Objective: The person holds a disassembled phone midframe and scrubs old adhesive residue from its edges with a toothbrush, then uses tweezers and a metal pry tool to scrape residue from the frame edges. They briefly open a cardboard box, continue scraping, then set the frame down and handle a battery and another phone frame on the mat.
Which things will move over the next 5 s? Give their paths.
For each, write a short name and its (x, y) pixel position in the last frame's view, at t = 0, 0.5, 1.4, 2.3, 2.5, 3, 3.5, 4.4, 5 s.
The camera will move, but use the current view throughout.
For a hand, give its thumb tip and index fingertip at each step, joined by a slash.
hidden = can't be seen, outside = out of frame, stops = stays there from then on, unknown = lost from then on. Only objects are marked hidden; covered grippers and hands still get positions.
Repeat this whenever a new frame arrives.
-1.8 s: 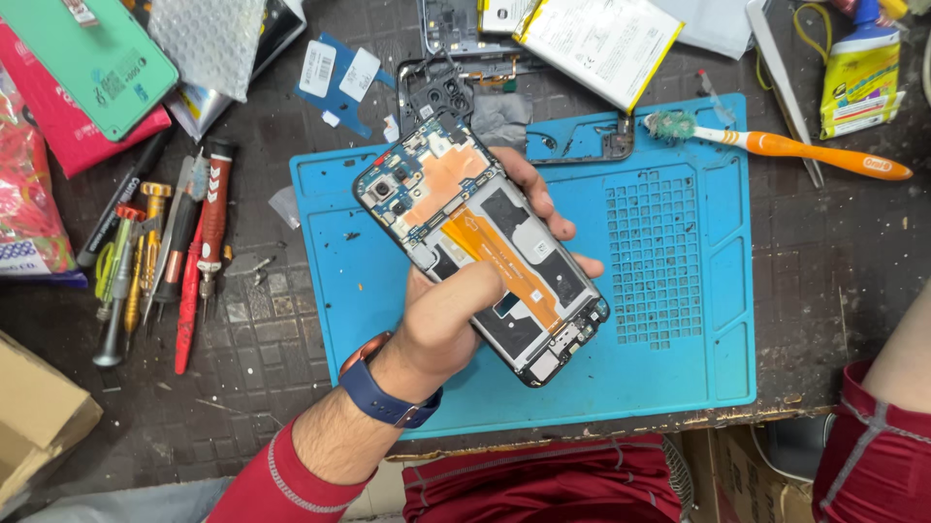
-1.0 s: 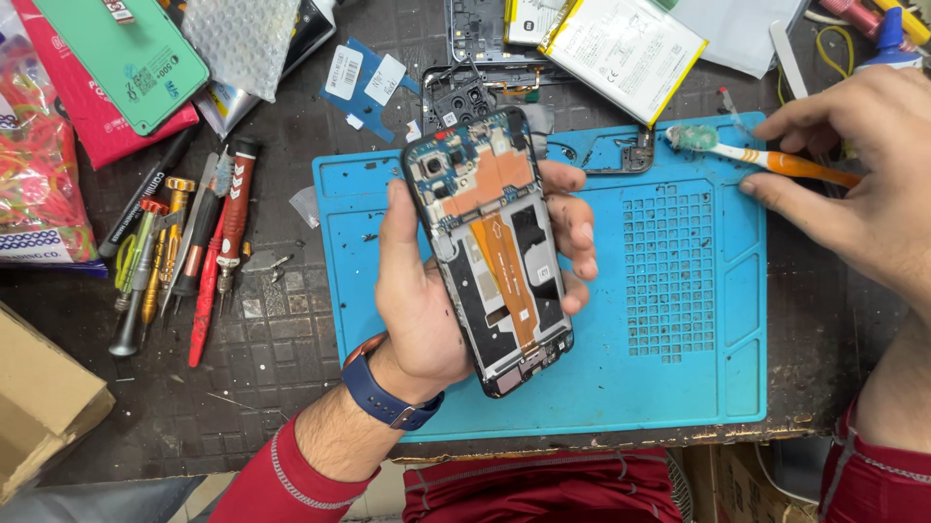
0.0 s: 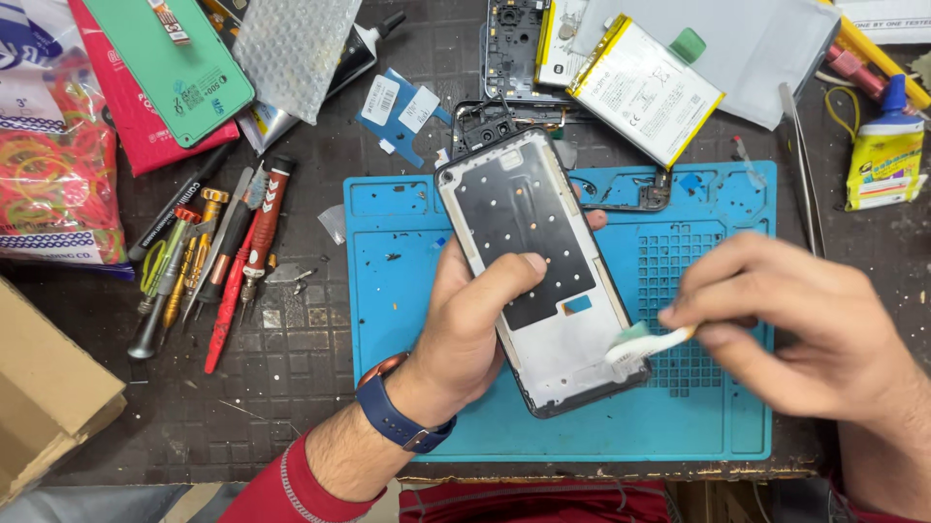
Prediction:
phone midframe: (538, 273) (556, 302) (578, 341) (482, 270) (479, 270) (488, 284) (494, 284) (492, 284) (476, 274)
orange and white toothbrush: (681, 336) (675, 395) (698, 284) (645, 360) (587, 399) (625, 370) (567, 430) (541, 418) (554, 416)
left hand: (533, 262)/(565, 189) (550, 286)/(595, 221) (579, 332)/(625, 260) (483, 289)/(516, 204) (484, 296)/(513, 220) (495, 315)/(521, 236) (501, 316)/(536, 241) (399, 295)/(530, 235) (387, 284)/(512, 220)
right hand: (706, 327)/(694, 311) (712, 392)/(694, 375) (731, 314)/(703, 291) (666, 396)/(648, 364) (627, 420)/(606, 381) (633, 422)/(620, 388) (595, 455)/(579, 425) (568, 450)/(551, 415) (582, 437)/(552, 400)

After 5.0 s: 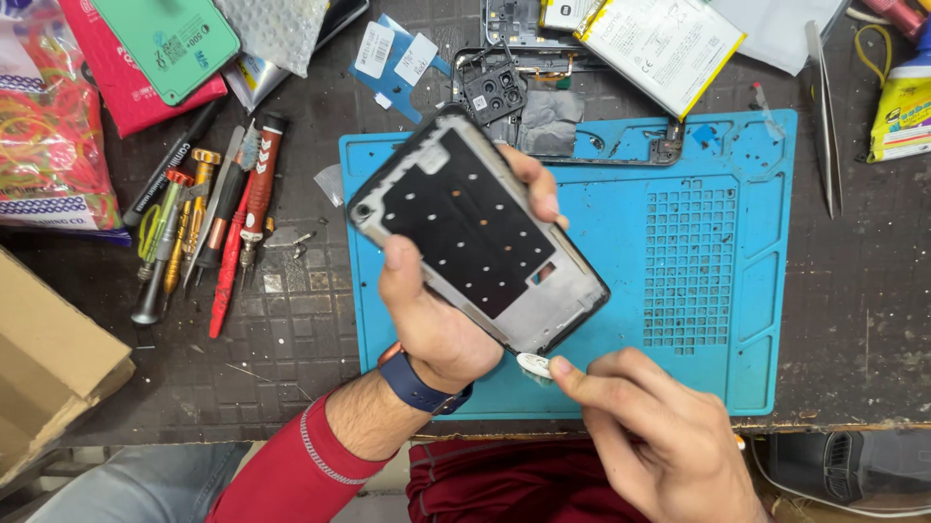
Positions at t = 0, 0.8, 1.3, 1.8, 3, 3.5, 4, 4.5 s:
phone midframe: (479, 235) (468, 234) (570, 350) (584, 357) (503, 227) (522, 241) (522, 254) (520, 255)
orange and white toothbrush: (559, 375) (622, 424) (775, 165) (768, 220) (761, 127) (912, 74) (844, 125) (866, 102)
left hand: (387, 245)/(516, 178) (360, 241)/(517, 157) (530, 230)/(643, 291) (445, 172)/(642, 228) (377, 191)/(583, 192) (522, 194)/(513, 223) (517, 202)/(514, 209) (518, 200)/(512, 209)
right hand: (585, 396)/(556, 361) (637, 431)/(601, 397) (690, 175)/(670, 153) (698, 236)/(676, 245) (761, 140)/(767, 122) (886, 96)/(918, 70) (824, 118)/(860, 106) unknown

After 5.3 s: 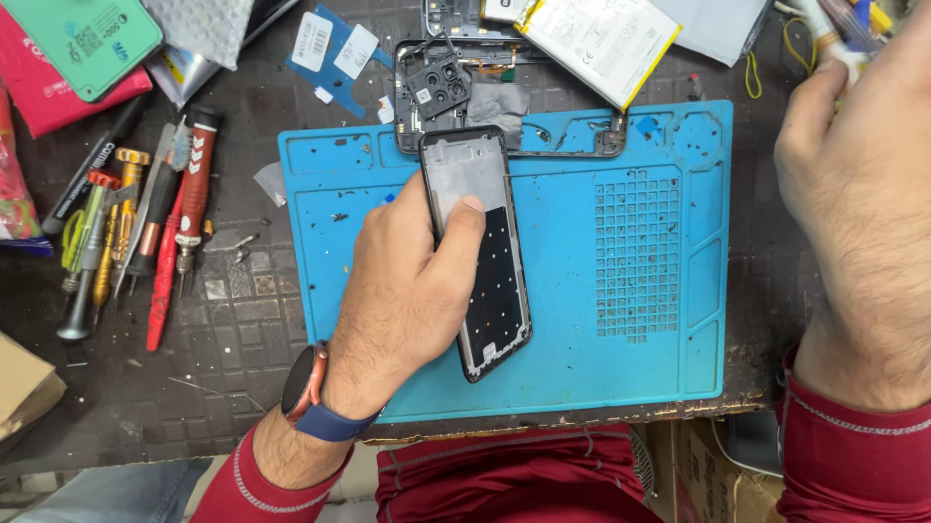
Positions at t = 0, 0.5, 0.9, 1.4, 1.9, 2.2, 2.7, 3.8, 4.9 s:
orange and white toothbrush: (832, 44) (726, 167) stops
metal tweezers: hidden (771, 59) (612, 196) (615, 207) (616, 220) stops
left hand: (469, 200)/(463, 213) (461, 192)/(460, 195) (464, 191)/(464, 174) (462, 191)/(466, 178) (464, 190)/(464, 178) (463, 191)/(465, 177) (466, 188)/(467, 170) (465, 190)/(463, 177) (466, 194)/(467, 179)
right hand: (857, 95)/(885, 63) (730, 112)/(724, 97) (593, 230)/(595, 200) (585, 234)/(599, 213) (583, 248)/(601, 232) (585, 239)/(604, 220) (586, 241)/(607, 218) (587, 244)/(605, 220) (584, 249)/(600, 225)

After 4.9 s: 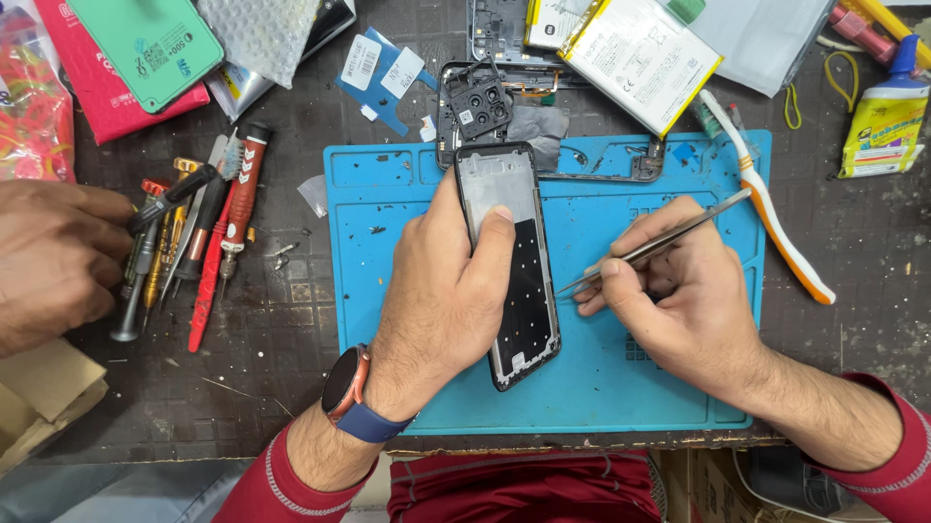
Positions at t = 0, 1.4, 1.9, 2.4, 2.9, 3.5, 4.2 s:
right hand: (610, 270)/(627, 247) (602, 282)/(620, 266) (607, 274)/(625, 248) (608, 275)/(626, 246) (608, 275)/(626, 246) (605, 279)/(629, 247) (601, 282)/(624, 257)

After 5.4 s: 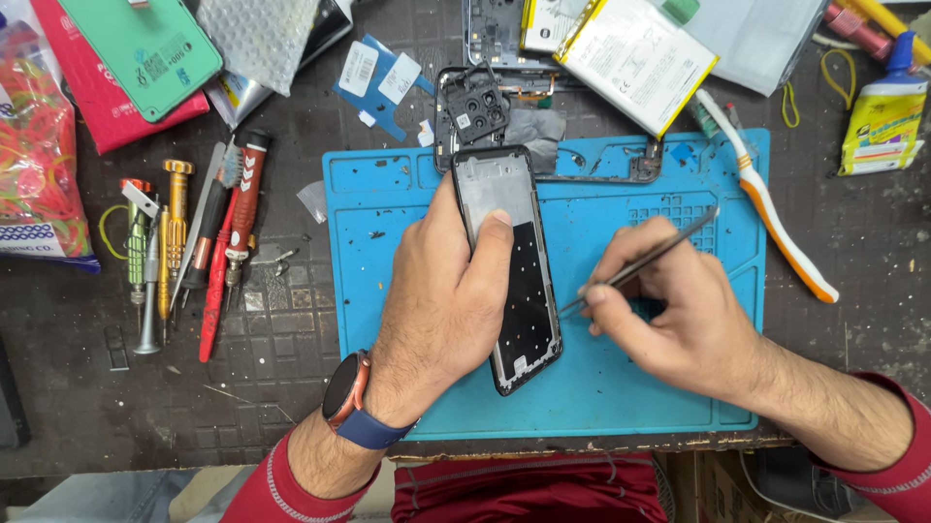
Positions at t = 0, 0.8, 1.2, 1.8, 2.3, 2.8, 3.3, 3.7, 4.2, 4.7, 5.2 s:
phone midframe: (508, 269) (510, 291) (521, 305) (522, 302) (531, 297) (528, 298) (526, 300) (524, 301) stops
left hand: (496, 214)/(494, 193) (505, 261)/(505, 161) (516, 256)/(498, 188) (517, 248)/(503, 181) (526, 244)/(509, 178) (522, 246)/(506, 181) (523, 248)/(506, 181) (516, 247)/(504, 179) stops
right hand: (597, 294)/(608, 273) (594, 294)/(612, 264) (602, 287)/(620, 262) (602, 290)/(620, 266) (611, 286)/(629, 260) (607, 285)/(623, 261) (606, 286)/(622, 262) (606, 286)/(623, 259) (602, 285)/(619, 263) (601, 289)/(617, 272) (599, 292)/(612, 274)

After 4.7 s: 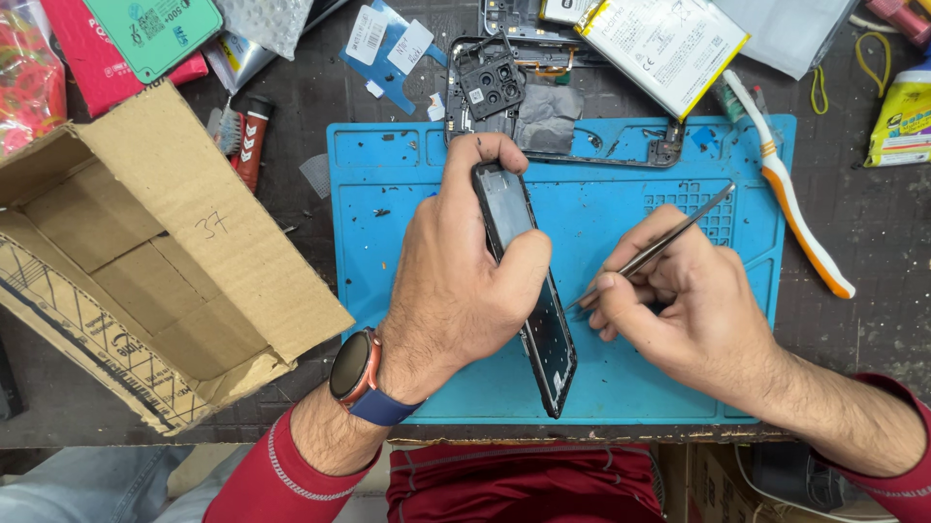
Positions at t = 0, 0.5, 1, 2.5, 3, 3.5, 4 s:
phone midframe: (525, 288) (523, 289) (523, 287) (546, 261) (542, 261) (543, 236) (537, 239)
metal tweezers: (656, 247) (654, 249) (649, 255) (668, 204) (665, 206) (685, 204) (674, 210)
open cardboard box: (153, 259) (153, 259) (153, 259) (77, 331) hidden hidden hidden
left hand: (523, 232)/(513, 162) (521, 231)/(511, 160) (518, 234)/(511, 159) (150, 323)/(44, 310) (158, 322)/(17, 313) (219, 273)/outside (560, 186)/(530, 128)
right hand: (607, 280)/(624, 264) (605, 283)/(620, 265) (607, 290)/(620, 274) (615, 264)/(658, 263) (612, 265)/(654, 263) (617, 259)/(666, 257) (623, 261)/(663, 266)

